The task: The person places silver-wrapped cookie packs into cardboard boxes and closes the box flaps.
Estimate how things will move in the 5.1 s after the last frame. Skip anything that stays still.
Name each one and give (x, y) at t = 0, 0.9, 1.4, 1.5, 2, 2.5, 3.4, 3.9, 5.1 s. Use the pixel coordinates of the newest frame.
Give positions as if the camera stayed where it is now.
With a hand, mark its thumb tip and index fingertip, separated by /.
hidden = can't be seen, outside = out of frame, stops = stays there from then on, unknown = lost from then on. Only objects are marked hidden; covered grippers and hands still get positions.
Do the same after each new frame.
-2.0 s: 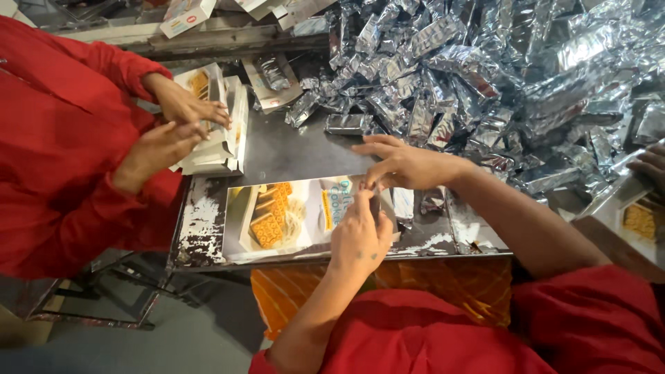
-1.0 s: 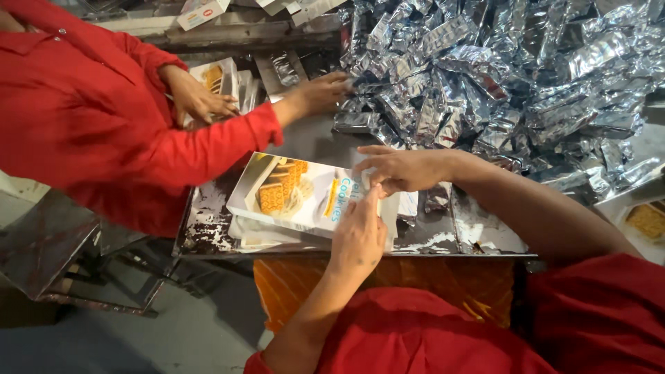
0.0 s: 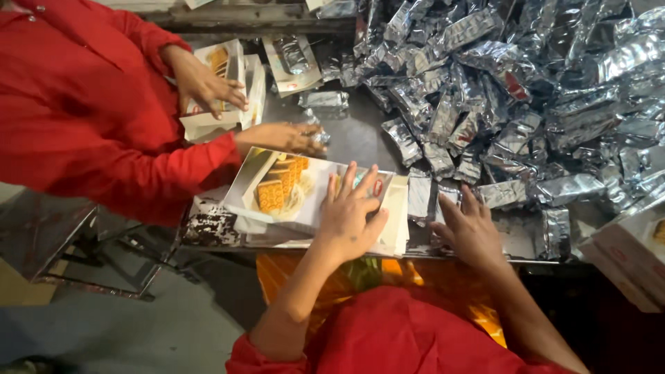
silver cookie pack: (419, 194) (419, 194) (419, 194) (412, 176) (444, 191) (414, 183) hidden hidden hidden
left hand: (384, 214)/(375, 215) (390, 198)/(380, 188) (389, 195)/(379, 191) (389, 194)/(379, 187) (392, 199)/(381, 192) (391, 200)/(382, 194) (392, 198)/(384, 191) (391, 198)/(384, 195) (397, 198)/(387, 188)
right hand: (433, 226)/(443, 194) (417, 200)/(413, 181) (413, 175)/(410, 158) (407, 191)/(409, 167) (452, 228)/(450, 187) (431, 216)/(414, 177) (391, 217)/(392, 182) (502, 205)/(499, 187) (393, 208)/(391, 172)

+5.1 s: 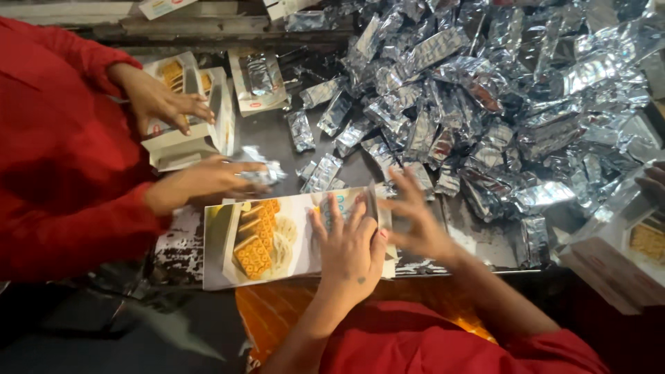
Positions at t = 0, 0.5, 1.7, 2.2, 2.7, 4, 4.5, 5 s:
white cookie box: (291, 237) (291, 239) (287, 243) (300, 246) (297, 254) (306, 266) (303, 276) (303, 276)
white cookie box: hidden hidden hidden hidden hidden (571, 55) (571, 55) (265, 215)
silver cookie pack: hidden hidden hidden hidden hidden (471, 244) (471, 244) (459, 233)
left hand: (382, 233)/(371, 221) (380, 235)/(369, 230) (379, 236)/(371, 231) (377, 236)/(368, 232) (379, 242)/(371, 238) (395, 258)/(381, 250) (384, 280)/(358, 252) (319, 279)/(271, 220)
right hand: (378, 239)/(373, 202) (406, 204)/(418, 177) (368, 245)/(362, 214) (439, 249)/(446, 216) (474, 245)/(471, 227) (436, 193)/(461, 158) (503, 60)/(566, 27) (412, 259)/(413, 214)

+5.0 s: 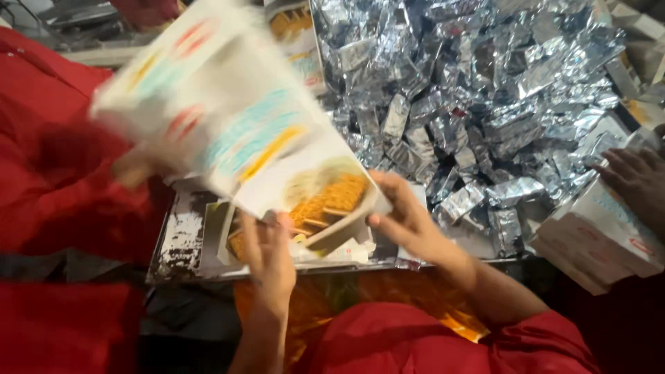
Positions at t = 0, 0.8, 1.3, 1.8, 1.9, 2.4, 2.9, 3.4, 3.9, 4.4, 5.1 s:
white cookie box: (239, 135) (299, 225) (287, 222) (282, 225) (280, 223) (281, 215) stops
silver cookie pack: (418, 195) (417, 198) (436, 207) (368, 208) (370, 209) hidden hidden hidden hidden hidden hidden
silver cookie pack: hidden hidden hidden hidden hidden hidden (413, 179) (367, 219) hidden hidden hidden
silver cookie pack: hidden hidden hidden hidden hidden hidden hidden hidden (411, 157) (371, 201) hidden
left hand: (295, 222)/(257, 182) (387, 244)/(338, 205) (359, 215)/(352, 221) (355, 207)/(349, 210) (355, 207)/(349, 211) (357, 206)/(347, 209) (356, 206)/(348, 210) (358, 207)/(350, 208) (358, 204)/(349, 206) (361, 205)/(354, 205) (356, 202)/(348, 199)
right hand: (376, 213)/(373, 175) (403, 225)/(418, 187) (450, 236)/(460, 205) (395, 234)/(387, 196) (397, 216)/(390, 194) (377, 162)/(390, 135) (419, 193)/(440, 171) (378, 236)/(369, 206) (408, 180)/(418, 150) (369, 215)/(371, 188) (391, 179)/(381, 168)

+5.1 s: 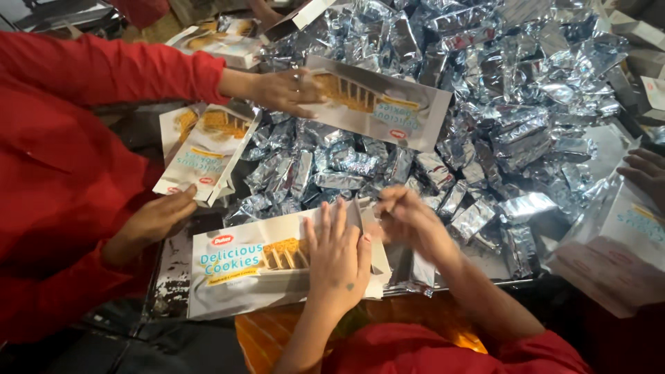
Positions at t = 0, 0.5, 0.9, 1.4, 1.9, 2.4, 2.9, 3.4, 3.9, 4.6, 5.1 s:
white cookie box: (283, 260) (286, 255) (280, 259) (277, 258) (280, 258) (275, 269) (274, 266) (300, 262) stops
silver cookie pack: hidden (400, 203) (371, 239) hidden hidden hidden hidden hidden hidden hidden hidden
silver cookie pack: hidden hidden (420, 189) (420, 189) (423, 180) (362, 238) hidden hidden hidden hidden hidden
left hand: (366, 240)/(355, 235) (366, 238)/(358, 235) (363, 237)/(353, 232) (366, 237)/(354, 218) (364, 235)/(355, 233) (361, 237)/(350, 224) (363, 236)/(352, 218) (366, 263)/(348, 238) (323, 267)/(289, 225) (324, 270)/(287, 232) (322, 269)/(282, 234)
right hand: (401, 211)/(388, 197) (411, 235)/(415, 202) (384, 258)/(378, 219) (352, 267)/(350, 225) (423, 205)/(439, 169) (380, 268)/(378, 222) (359, 254)/(349, 225) (400, 235)/(401, 210) (416, 208)/(420, 189) (334, 126)/(324, 81) (326, 175)/(292, 161)

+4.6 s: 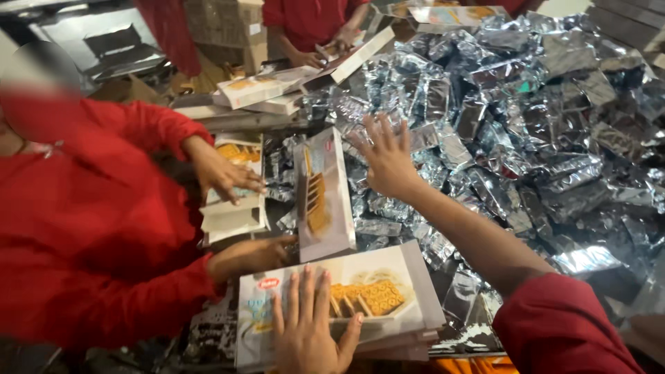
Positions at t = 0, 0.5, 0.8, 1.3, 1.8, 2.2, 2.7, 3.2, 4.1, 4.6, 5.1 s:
white cookie box: (324, 194) (321, 199) (355, 231) (384, 284) (330, 311) (341, 300) (353, 325) (341, 294) (338, 291) (400, 311) outside
left hand: (356, 315)/(322, 273) (354, 313)/(318, 275) (346, 340)/(241, 313) (374, 361)/(384, 327) (375, 364)/(379, 322) (407, 348)/(410, 295) (411, 253)/(416, 175) (209, 339)/(218, 321) (239, 312)/(259, 295) (347, 309)/(339, 268) (417, 286)/(426, 262)
right hand: (370, 171)/(363, 129) (361, 217)/(329, 202) (414, 224)/(409, 189) (442, 311)/(435, 278) (447, 338)/(449, 302) (450, 343)/(450, 309) (446, 356)/(448, 325) (431, 295)/(410, 293) (459, 275)/(416, 274) (539, 266)/(476, 265) outside

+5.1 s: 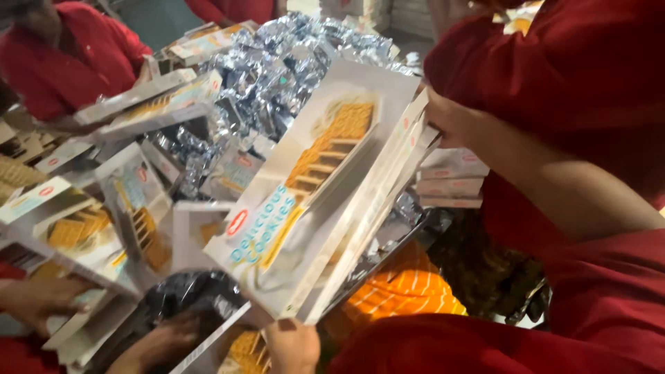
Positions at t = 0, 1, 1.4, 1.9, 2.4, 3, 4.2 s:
white cookie box: (317, 182) (413, 83) (448, 54) (471, 32) (457, 47) (464, 40) hidden
white cookie box: (234, 348) (234, 348) (234, 348) (234, 348) (234, 348) (234, 348) (256, 295)
left hand: (261, 305)/(268, 279) (371, 173)/(391, 151) (438, 153)/(413, 161) (472, 120)/(425, 150) (471, 129)/(419, 153) (472, 139)/(483, 138) (252, 307)/(226, 306)
right hand: (406, 95)/(394, 110) (502, 25)/(486, 31) (581, 167)/(548, 204) (504, 225)/(488, 211) (482, 226)/(459, 214) (425, 241)/(409, 215) (299, 237)/(293, 188)

